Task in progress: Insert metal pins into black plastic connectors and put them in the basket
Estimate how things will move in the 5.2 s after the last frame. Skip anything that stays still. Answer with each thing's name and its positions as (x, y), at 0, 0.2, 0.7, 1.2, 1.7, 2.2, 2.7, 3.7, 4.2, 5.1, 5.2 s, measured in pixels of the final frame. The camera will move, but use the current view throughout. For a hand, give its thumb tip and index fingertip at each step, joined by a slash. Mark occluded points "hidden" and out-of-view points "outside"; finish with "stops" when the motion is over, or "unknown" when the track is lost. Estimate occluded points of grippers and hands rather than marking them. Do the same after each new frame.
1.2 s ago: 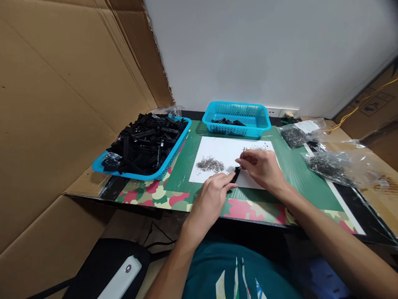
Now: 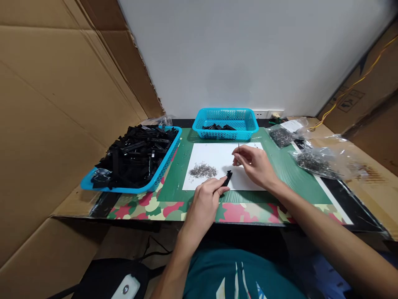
black plastic connector: (228, 179) (227, 178) (221, 185) (218, 195) (218, 144) (245, 134) (256, 129) (252, 127) (247, 137) (249, 151) (249, 151)
thin metal pin: (239, 149) (237, 148) hidden hidden hidden hidden hidden hidden hidden (260, 149) (260, 151)
left hand: (224, 186)/(234, 178) (225, 186)/(232, 176) (227, 189)/(233, 186) (224, 193)/(233, 191) (213, 148)/(217, 154) (245, 137)/(249, 142) (267, 134)/(263, 136) (257, 132)/(258, 136) (243, 144)/(252, 144) (251, 156)/(253, 152) (252, 156)/(253, 151)
right hand: (235, 154)/(233, 158) (238, 153)/(232, 157) (192, 162)/(194, 163) (177, 168)/(177, 168) (208, 127)/(213, 131) (248, 133)/(248, 140) (265, 123)/(261, 131) (258, 129)/(255, 135) (256, 137)/(255, 144) (257, 149)/(259, 154) (257, 151)/(258, 154)

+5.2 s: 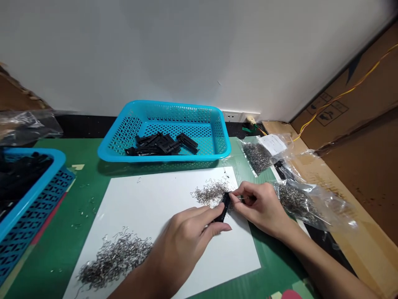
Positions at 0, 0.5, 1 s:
thin metal pin: (238, 198) (239, 197) (239, 179)
left hand: (227, 223)/(229, 206) (225, 221)/(229, 214) (222, 221)/(229, 215)
right hand: (234, 199)/(236, 203) (234, 200)/(235, 207) (246, 179)/(239, 178)

